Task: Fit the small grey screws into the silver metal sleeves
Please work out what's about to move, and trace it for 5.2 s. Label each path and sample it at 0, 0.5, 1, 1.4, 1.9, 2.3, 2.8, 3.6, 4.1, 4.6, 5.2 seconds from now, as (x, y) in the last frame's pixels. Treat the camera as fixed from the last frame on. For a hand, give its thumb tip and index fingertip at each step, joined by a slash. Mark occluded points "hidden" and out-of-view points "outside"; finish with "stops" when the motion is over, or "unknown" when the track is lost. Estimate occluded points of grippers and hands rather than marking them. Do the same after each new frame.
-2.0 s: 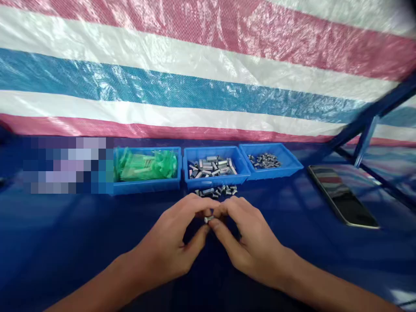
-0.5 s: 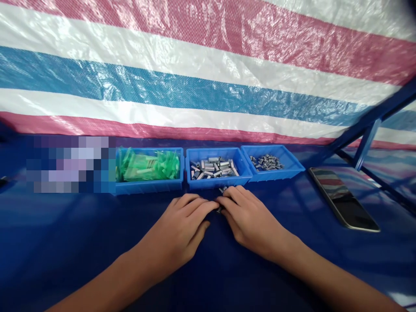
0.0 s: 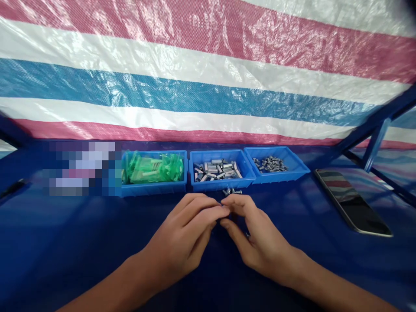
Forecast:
small grey screw with silver sleeve: hidden hidden hidden hidden (216, 215) (215, 213) (219, 221) (228, 202) hidden hidden hidden
left hand: (209, 223)/(229, 213) (207, 212)/(216, 202) (209, 224)/(223, 212) (208, 219)/(223, 210) (210, 215)/(216, 200) (212, 215)/(215, 200) (208, 230)/(223, 209) (208, 218)/(218, 203) (202, 220)/(220, 212) (196, 209)/(211, 198) (200, 219)/(209, 207)
right hand: (224, 221)/(219, 209) (227, 225)/(220, 221) (236, 198)/(231, 179) (224, 218)/(216, 205) (226, 218)/(221, 219) (220, 225)/(209, 214) (225, 221)/(216, 208) (234, 205)/(231, 210) (249, 191)/(247, 174) (235, 201)/(231, 202) (236, 220)/(233, 220)

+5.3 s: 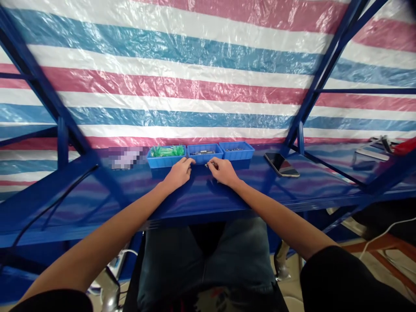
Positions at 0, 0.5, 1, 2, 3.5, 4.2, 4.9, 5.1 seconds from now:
left hand: (191, 169)/(197, 164) (203, 160)/(202, 148) (203, 164)/(207, 157) (202, 167)/(208, 157) (203, 164)/(206, 169) (211, 169)/(218, 167) (207, 160)/(207, 151) (207, 158)/(207, 151)
right hand: (209, 163)/(209, 167) (206, 165)/(203, 164) (206, 163)/(204, 165) (207, 162)/(207, 169) (202, 168)/(203, 171) (217, 141)/(219, 140) (207, 164)/(205, 161) (208, 164)/(208, 164)

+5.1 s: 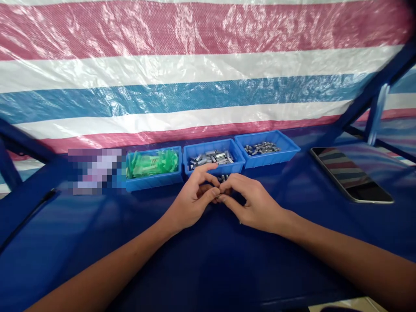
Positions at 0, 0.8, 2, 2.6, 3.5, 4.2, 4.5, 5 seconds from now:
small grey screw with silver sleeve: hidden hidden hidden (216, 194) (221, 192) (223, 197) (220, 197) (290, 139)
left hand: (221, 189)/(220, 168) (216, 192)/(223, 177) (241, 229)/(251, 221) (215, 188)/(216, 179) (220, 196)/(221, 198) (219, 203)/(226, 197) (215, 191)/(212, 212) (229, 211)/(232, 218)
right hand: (223, 198)/(224, 200) (224, 195)/(221, 196) (266, 146)/(293, 112) (228, 197)/(219, 193) (226, 191)/(224, 197) (226, 194)/(234, 209) (224, 203)/(221, 201) (304, 134)/(283, 148)

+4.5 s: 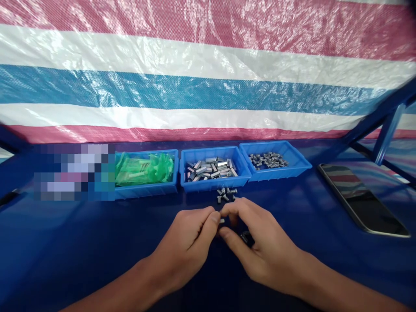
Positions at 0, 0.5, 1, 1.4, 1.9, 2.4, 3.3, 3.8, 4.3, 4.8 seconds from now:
small grey screw with silver sleeve: (222, 221) (324, 163) hidden hidden hidden hidden hidden hidden hidden hidden
small grey screw with silver sleeve: hidden hidden hidden hidden (225, 216) (227, 223) (226, 225) (227, 216) hidden hidden
left hand: (217, 214)/(211, 241) (232, 241)/(234, 247) (234, 239)/(237, 238) (261, 281)/(264, 272) (223, 213)/(222, 208) (222, 231)/(237, 221) (220, 230)/(235, 221) (220, 213)/(223, 200) (226, 249)/(256, 242) (220, 207)/(218, 196)
right hand: (226, 230)/(223, 227) (348, 161)/(312, 173) (250, 190)/(251, 166) (249, 192)/(243, 178) (230, 227)/(222, 221) (230, 215)/(235, 235) (229, 214)/(228, 232) (229, 224)/(224, 224) (253, 185)/(266, 152) (227, 223)/(219, 222)

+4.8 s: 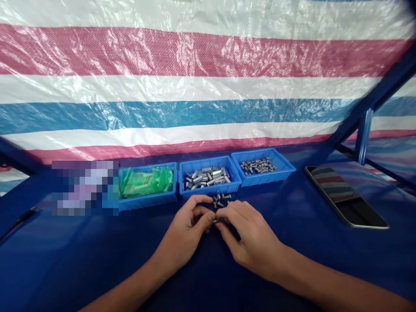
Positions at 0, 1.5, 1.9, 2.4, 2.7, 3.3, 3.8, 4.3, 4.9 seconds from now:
small grey screw with silver sleeve: (215, 221) (212, 212) (206, 210) (209, 212) (208, 210) (206, 215) hidden hidden hidden
left hand: (215, 211)/(213, 202) (207, 217)/(214, 199) (203, 207)/(206, 194) (207, 217)/(210, 196) (204, 212)/(209, 196) (205, 203)/(205, 199) (211, 216)/(218, 213) (211, 217)/(219, 217) (201, 209)/(209, 207)
right hand: (222, 224)/(215, 224) (218, 206)/(218, 224) (213, 218)/(208, 211) (215, 210)/(214, 219) (213, 213)/(211, 220) (210, 221)/(206, 219) (267, 165)/(272, 160) (230, 207)/(226, 199) (224, 211)/(224, 214)

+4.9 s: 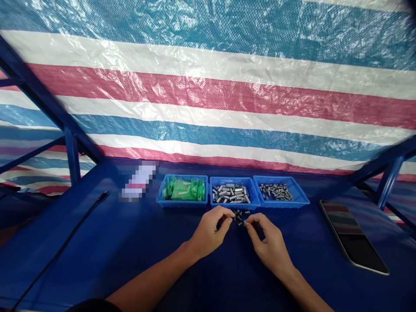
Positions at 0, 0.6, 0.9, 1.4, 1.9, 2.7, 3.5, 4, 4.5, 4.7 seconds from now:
small grey screw with silver sleeve: (245, 224) (233, 225) (234, 226) (235, 224) (240, 225) (250, 215) hidden hidden hidden hidden
small grey screw with silver sleeve: hidden hidden hidden hidden hidden hidden hidden (247, 223) (237, 225) (237, 225)
left hand: (231, 219)/(236, 219) (232, 221)/(240, 218) (230, 222)/(239, 215) (233, 224)/(237, 216) (235, 230)/(244, 222) (237, 220)/(239, 214) (234, 223)/(239, 224) (233, 224)/(239, 224) (234, 229)/(242, 220) (232, 224)/(238, 215)
right hand: (247, 224)/(246, 226) (233, 230)/(231, 228) (236, 227)/(235, 227) (235, 227)/(234, 225) (243, 222)/(238, 232) (254, 220)/(251, 218) (242, 228)/(236, 226) (248, 224)/(242, 219) (239, 222)/(235, 228) (236, 226)/(232, 223)

